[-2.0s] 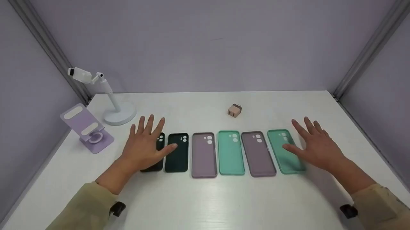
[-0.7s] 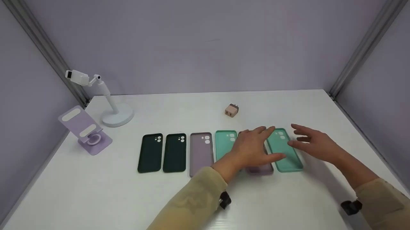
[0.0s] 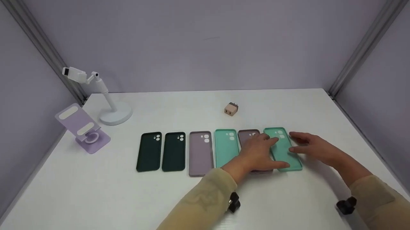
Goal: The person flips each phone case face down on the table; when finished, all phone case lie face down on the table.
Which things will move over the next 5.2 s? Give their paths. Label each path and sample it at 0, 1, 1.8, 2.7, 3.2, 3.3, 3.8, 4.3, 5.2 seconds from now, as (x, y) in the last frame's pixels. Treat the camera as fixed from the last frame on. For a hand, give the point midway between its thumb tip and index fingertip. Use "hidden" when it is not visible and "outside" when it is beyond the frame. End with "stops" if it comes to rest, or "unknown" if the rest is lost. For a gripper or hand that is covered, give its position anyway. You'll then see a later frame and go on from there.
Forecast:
left hand: (282, 149) (279, 154) (278, 156) (292, 146) stops

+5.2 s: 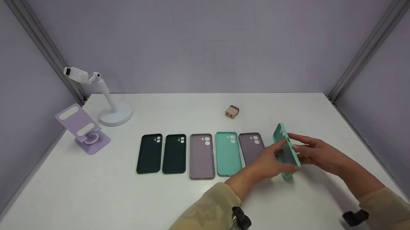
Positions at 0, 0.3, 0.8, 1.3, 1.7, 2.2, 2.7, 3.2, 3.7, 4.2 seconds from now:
left hand: (292, 150) (290, 148) (286, 145) (283, 147) (283, 145) (283, 142) (282, 141) (281, 145) (280, 148) (280, 149)
right hand: (289, 141) (289, 142) (285, 143) (283, 145) (285, 143) (292, 140) (298, 139) (296, 141) stops

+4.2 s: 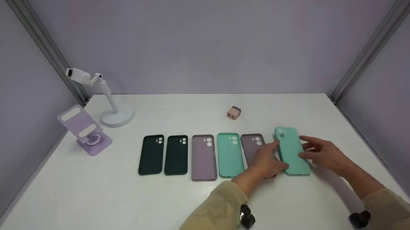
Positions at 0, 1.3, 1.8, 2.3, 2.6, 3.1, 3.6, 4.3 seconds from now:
left hand: (282, 151) (285, 152) (285, 152) (288, 148) (279, 143) (262, 147) (255, 157) (252, 162)
right hand: (298, 143) (299, 147) (297, 147) (301, 142) (295, 140) (274, 146) (268, 152) (267, 155)

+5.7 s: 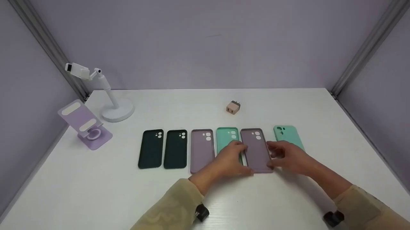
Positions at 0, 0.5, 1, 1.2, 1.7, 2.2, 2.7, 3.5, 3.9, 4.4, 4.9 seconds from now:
left hand: (250, 157) (250, 157) (250, 157) (250, 157) (249, 157) (249, 156) (255, 151) (266, 151) (266, 149) stops
right hand: (266, 152) (265, 152) (267, 150) (268, 149) (267, 144) (268, 145) (270, 143) (269, 140) (264, 140) stops

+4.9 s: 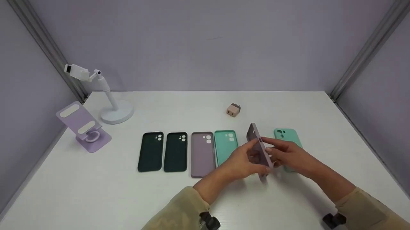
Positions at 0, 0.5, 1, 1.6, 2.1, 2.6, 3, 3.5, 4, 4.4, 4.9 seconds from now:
left hand: (265, 151) (258, 149) (254, 149) (250, 147) (252, 144) (251, 140) (254, 140) (255, 142) (257, 144) stops
right hand: (263, 144) (258, 144) (255, 147) (256, 145) (266, 140) (269, 138) (271, 137) (272, 138) (273, 140) (272, 142) (272, 144)

